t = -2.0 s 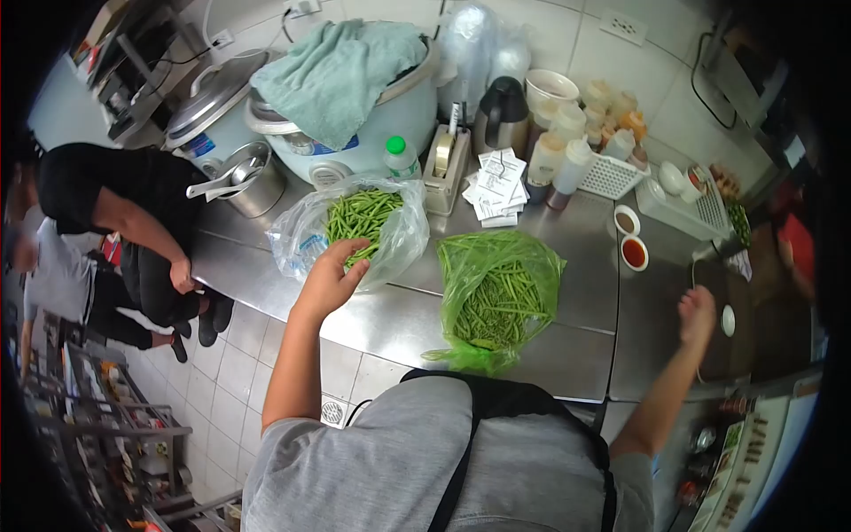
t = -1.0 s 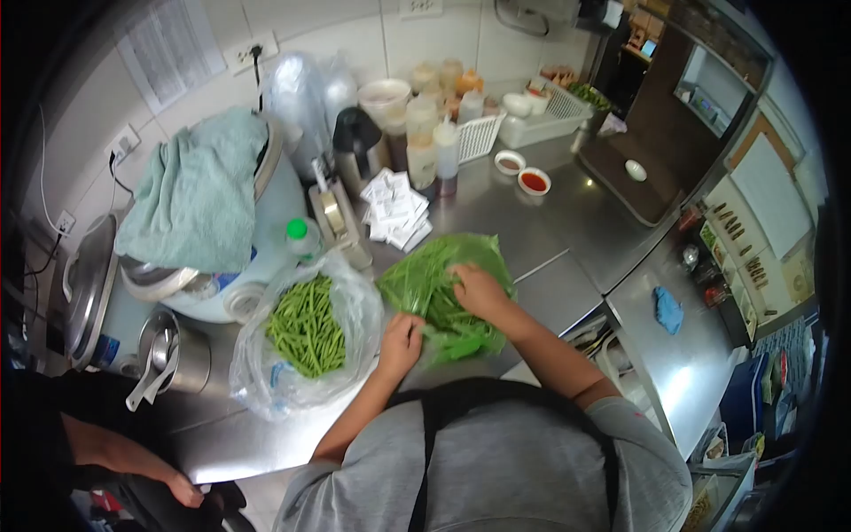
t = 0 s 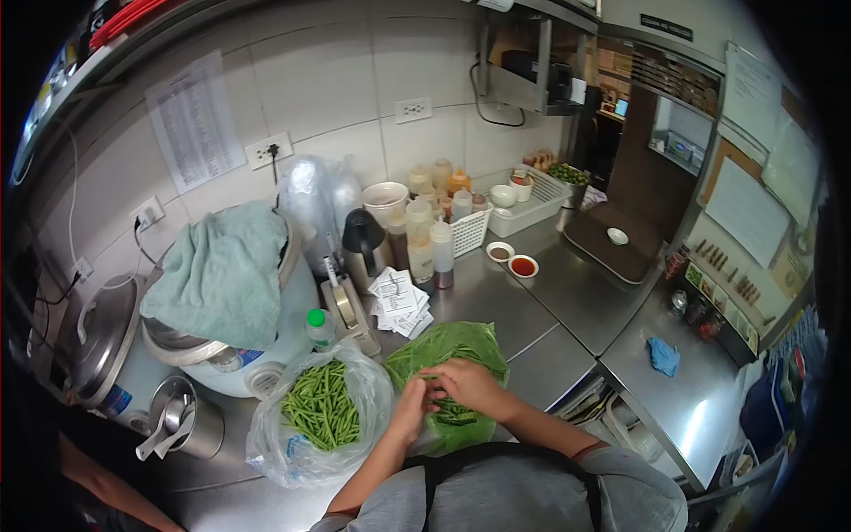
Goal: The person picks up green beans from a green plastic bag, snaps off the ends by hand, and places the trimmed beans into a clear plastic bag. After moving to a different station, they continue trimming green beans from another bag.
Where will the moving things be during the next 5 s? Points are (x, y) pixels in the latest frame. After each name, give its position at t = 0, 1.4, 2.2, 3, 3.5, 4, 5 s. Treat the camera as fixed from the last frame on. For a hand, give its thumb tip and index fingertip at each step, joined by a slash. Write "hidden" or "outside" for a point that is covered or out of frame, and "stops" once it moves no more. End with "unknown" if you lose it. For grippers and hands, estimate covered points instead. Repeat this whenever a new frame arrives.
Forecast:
handful of green beans: (432, 382) (436, 393) (442, 404) (443, 411) (444, 408) (437, 396) (391, 405)
left hand: (421, 379)/(434, 376) (431, 398)/(439, 404) (437, 408)/(442, 412) (441, 415)/(443, 418) (441, 415)/(441, 416) (431, 403)/(440, 403) (382, 389)/(388, 388)
right hand: (443, 378)/(434, 371) (445, 388)/(439, 382) (447, 401)/(452, 400) (450, 412)/(448, 409) (453, 404)/(457, 403) (465, 374)/(461, 371) (466, 363)/(464, 372)

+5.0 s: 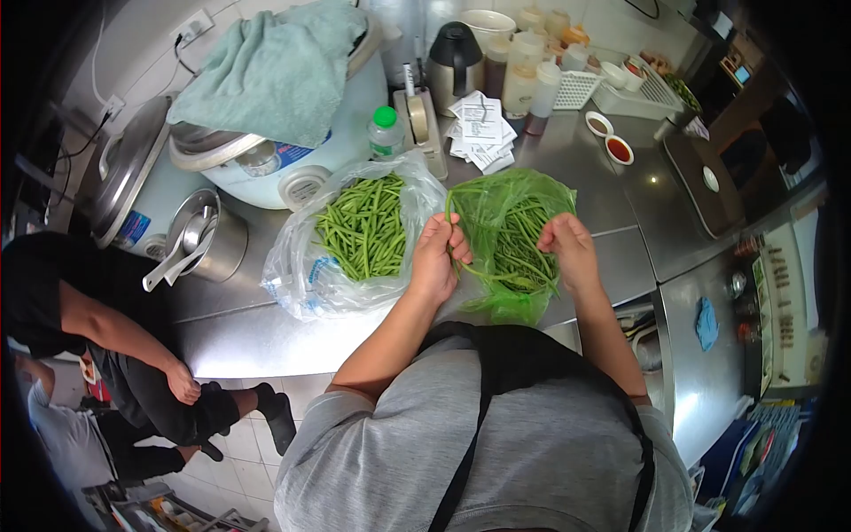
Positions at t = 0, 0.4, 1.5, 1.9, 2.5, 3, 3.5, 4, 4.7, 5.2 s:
handful of green beans: (452, 242) (442, 234) (431, 230) (343, 249) hidden hidden hidden hidden hidden hidden
handful of green beans: hidden hidden hidden hidden hidden hidden (483, 260) (513, 259) (529, 259) (546, 278)
left hand: (447, 220)/(454, 220) (437, 231)/(442, 225) (426, 261)/(433, 258) (355, 243)/(367, 241) (388, 244)/(378, 230) (439, 244)/(443, 230) (467, 248)/(481, 248) (500, 249)/(512, 253) (522, 258)/(528, 270) (546, 284)/(548, 293)
right hand: (555, 220)/(548, 230) (468, 282)/(472, 284) (460, 209)/(454, 200) (510, 190)/(507, 182) (516, 244)/(511, 225) (573, 217)/(567, 210) (513, 266)/(510, 262) (528, 269)/(531, 273) (543, 239)/(536, 227) (539, 251)/(541, 254)

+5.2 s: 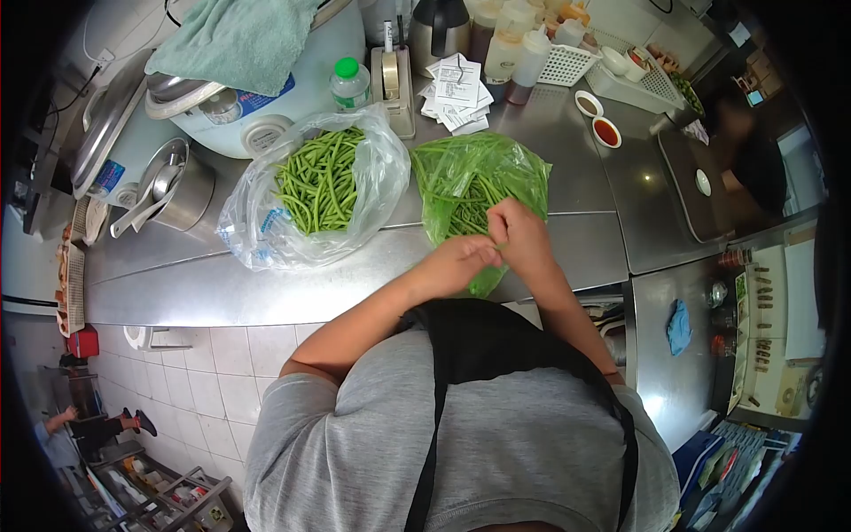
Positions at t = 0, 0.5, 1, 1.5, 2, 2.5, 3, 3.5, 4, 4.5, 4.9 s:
handful of green beans: (497, 246) (472, 230) (476, 225) (468, 233) (487, 222) (474, 229) (479, 234) (458, 218) (465, 222) (459, 220) (457, 213)
left hand: (495, 252)/(497, 263) (472, 235)/(468, 238) (463, 237)/(461, 224) (449, 231)/(440, 231) (475, 234)/(472, 247) (479, 241)/(476, 253) (479, 249)/(472, 258) (469, 215)/(467, 228) (479, 231)/(477, 237) (474, 230)/(459, 238) (468, 216)/(455, 224)
right hand: (492, 217)/(496, 220) (514, 263)/(522, 263) (508, 229)/(513, 227) (499, 256)/(504, 257) (522, 204)/(511, 214) (477, 229)/(487, 234) (496, 209)/(494, 218) (478, 222)/(489, 230) (488, 210)/(490, 214) (481, 216)/(486, 221) (475, 225)/(482, 231)

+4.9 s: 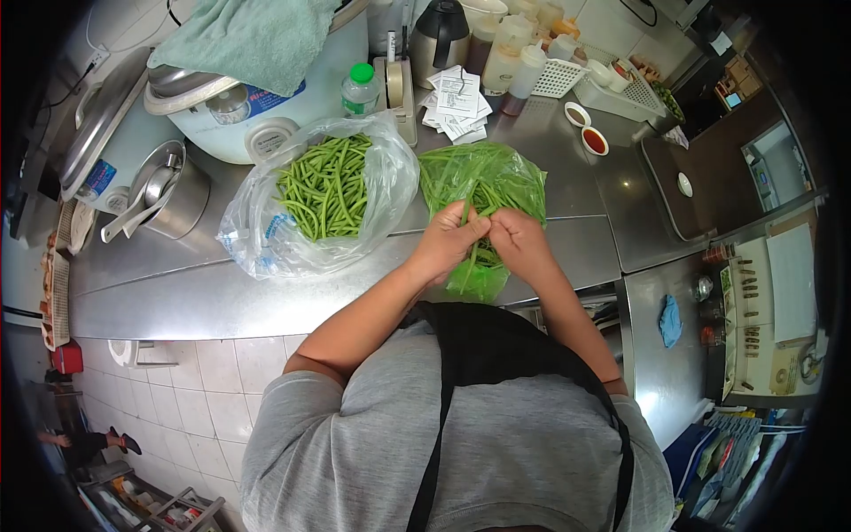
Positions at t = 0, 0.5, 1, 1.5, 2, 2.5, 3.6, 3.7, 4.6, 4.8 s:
handful of green beans: (475, 215) (399, 164) (440, 194) (413, 172) (480, 214) (483, 213) (480, 214) (479, 208) (381, 199) (427, 222)
left hand: (486, 218)/(474, 225) (378, 144)/(385, 152) (425, 170)/(431, 176) (426, 173)/(430, 171) (480, 223)/(476, 218) (477, 219)/(470, 213) (485, 223)/(478, 226) (485, 214)/(481, 224) (358, 157)/(371, 164) (432, 179)/(432, 190)
right hand: (492, 226)/(498, 232) (532, 220)/(531, 225) (480, 231)/(481, 227) (517, 204)/(518, 202) (500, 212)/(503, 212) (502, 215)/(506, 216) (493, 223)/(497, 223) (493, 215)/(496, 220) (488, 208)/(480, 201) (471, 214)/(472, 210)

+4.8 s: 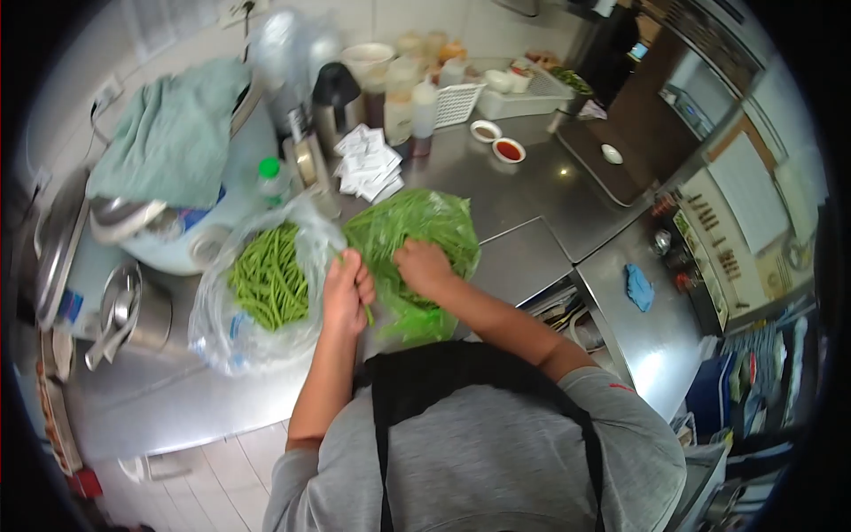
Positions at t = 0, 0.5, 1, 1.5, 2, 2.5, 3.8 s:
handful of green beans: (359, 290) (374, 258) (366, 264) (399, 274) (392, 269) (399, 272) hidden
left hand: (351, 251)/(355, 260) (383, 258)/(384, 256) (352, 248)/(362, 250) (409, 270)/(414, 274) (398, 271)/(404, 277) (402, 274)/(407, 281) (196, 305)/(184, 295)
right hand: (404, 265)/(404, 261) (393, 275)/(396, 263) (400, 279)/(406, 277) (414, 275)/(418, 279) (416, 257)/(424, 252) (412, 262)/(411, 268) (456, 277)/(462, 277)

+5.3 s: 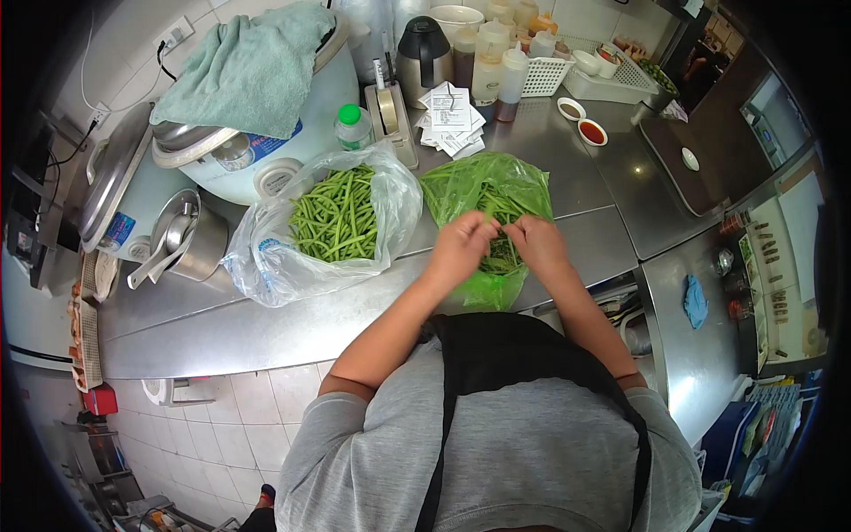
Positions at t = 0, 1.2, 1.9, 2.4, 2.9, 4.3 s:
handful of green beans: (496, 226) (454, 224) (488, 235) (464, 222) (458, 219) (468, 213)
left hand: (491, 229)/(493, 231) (454, 205)/(458, 211) (486, 242)/(489, 232) (477, 221)/(482, 231) (470, 218)/(476, 226) (471, 218)/(471, 211)
right hand: (510, 228)/(520, 234) (520, 206)/(522, 205) (506, 244)/(509, 244) (519, 221)/(518, 223) (502, 242)/(500, 249) (498, 211)/(501, 209)

